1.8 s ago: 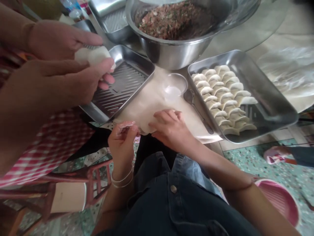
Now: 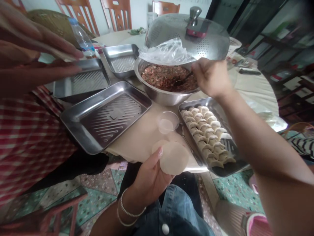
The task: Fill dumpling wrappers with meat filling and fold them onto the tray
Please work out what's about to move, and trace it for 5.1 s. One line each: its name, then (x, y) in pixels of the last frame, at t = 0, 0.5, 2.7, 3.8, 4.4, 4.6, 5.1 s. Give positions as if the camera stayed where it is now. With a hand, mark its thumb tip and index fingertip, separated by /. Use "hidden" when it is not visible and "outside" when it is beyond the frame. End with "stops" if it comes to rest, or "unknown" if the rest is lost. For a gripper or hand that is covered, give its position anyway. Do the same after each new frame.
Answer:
white dumpling wrapper: (174, 158) (171, 156) (168, 148) (161, 153) (156, 151) (151, 150) (152, 149)
long metal spoon: (187, 77) (191, 78) hidden hidden (176, 73) stops
left hand: (162, 146)/(176, 142) (159, 146)/(170, 140) (153, 136)/(170, 130) (148, 143)/(164, 137) (143, 143)/(155, 133) (137, 142)/(148, 132) (139, 141)/(151, 132)
right hand: (192, 66)/(192, 76) (209, 62)/(203, 71) unknown

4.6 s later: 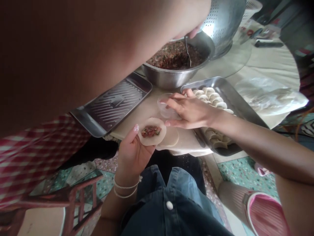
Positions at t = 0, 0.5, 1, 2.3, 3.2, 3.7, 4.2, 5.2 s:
white dumpling wrapper: (152, 132) (153, 130) (154, 129) (164, 135) (163, 133) (167, 136) (173, 145) (168, 148)
left hand: (138, 125)/(149, 116) (140, 124)/(151, 114) (138, 123)/(152, 110) (148, 125)/(165, 115) (147, 124)/(172, 120) (144, 124)/(168, 115) (151, 128)/(177, 123) (150, 132)/(176, 130)
right hand: (166, 125)/(161, 103) (170, 127)/(161, 99) (179, 175)/(172, 137) (175, 155)/(161, 123) (175, 189)/(156, 146) (176, 194)/(167, 165) (188, 170)/(183, 157) (185, 159)/(175, 159)

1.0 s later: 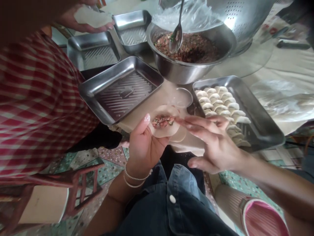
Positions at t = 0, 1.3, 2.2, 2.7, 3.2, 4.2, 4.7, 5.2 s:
white dumpling wrapper: (164, 121) (174, 128) (174, 126) (177, 129) (182, 139) (177, 141) (180, 146) (175, 138)
left hand: (149, 113)/(164, 102) (158, 116)/(177, 109) (157, 115)/(185, 113) (155, 115)/(181, 109) (162, 120)/(189, 118) (160, 124)/(188, 124) (171, 134)/(195, 129) (159, 124)/(185, 115)
right hand: (188, 169)/(185, 129) (189, 147)/(174, 116) (186, 180)/(168, 137) (184, 186)/(175, 157) (194, 166)/(191, 152) (194, 154)/(184, 152) (189, 144)/(190, 139) (189, 138)/(187, 137)

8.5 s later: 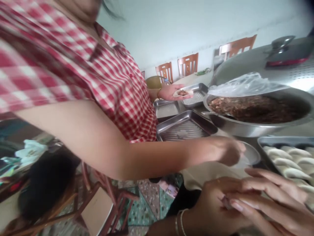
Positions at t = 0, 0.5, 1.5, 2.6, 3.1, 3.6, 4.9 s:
white dumpling wrapper: (228, 202) (249, 198) (235, 202) (267, 211) (261, 205) (263, 229) outside
left hand: (278, 235)/(264, 202) (239, 191)/(242, 187) (236, 187)/(245, 179) (247, 180)/(284, 199) (233, 125)/(229, 123) (278, 204)/outside (218, 159)/(238, 160)
right hand: (241, 211)/(232, 198) (234, 234)/(237, 194) outside/(252, 188) unknown

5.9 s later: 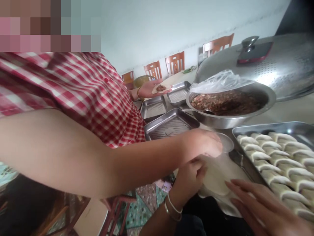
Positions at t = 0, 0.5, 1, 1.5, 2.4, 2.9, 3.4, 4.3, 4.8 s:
white dumpling wrapper: (216, 180) (212, 181) (211, 177) (209, 176) (218, 194) (214, 173) (213, 174) (209, 172) (206, 176)
long metal spoon: (196, 110) (196, 110) (196, 110) (196, 110) (196, 110) (196, 110) (196, 110) (236, 91) (240, 88)
left hand: (206, 169)/(212, 167) (208, 174)/(211, 170) (204, 168)/(209, 165) (205, 168)/(207, 165) (218, 188)/(218, 163) (212, 167)/(222, 161) (200, 157)/(216, 153) (200, 156)/(214, 157) (197, 160)/(210, 161)
right hand: (231, 201)/(219, 181) (220, 182)/(213, 172) (218, 172)/(217, 164) (213, 170)/(211, 162) (237, 216)/(229, 213) (246, 181)/(242, 167) (243, 149)/(244, 140) (232, 83)/(244, 90) (241, 88)/(246, 97)

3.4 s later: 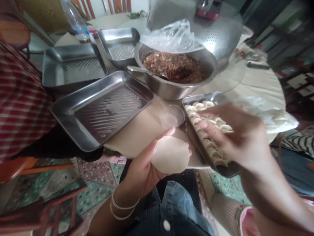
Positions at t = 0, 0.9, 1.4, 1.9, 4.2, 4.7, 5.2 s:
white dumpling wrapper: (170, 155) (166, 152) (162, 155) (160, 157) (165, 136) (159, 139) (155, 130)
long metal spoon: (147, 72) (198, 48) (201, 46) (189, 64) hidden hidden hidden
left hand: (156, 139)/(173, 129) (156, 137)/(170, 133) (152, 141)/(165, 137) (151, 143)/(164, 138) (146, 121)/(169, 114) (147, 124)/(169, 119) (140, 122)/(156, 115)
right hand: (200, 122)/(199, 111) (200, 27)/(203, 49) (202, 44)/(203, 60) (197, 48)/(202, 62) unknown

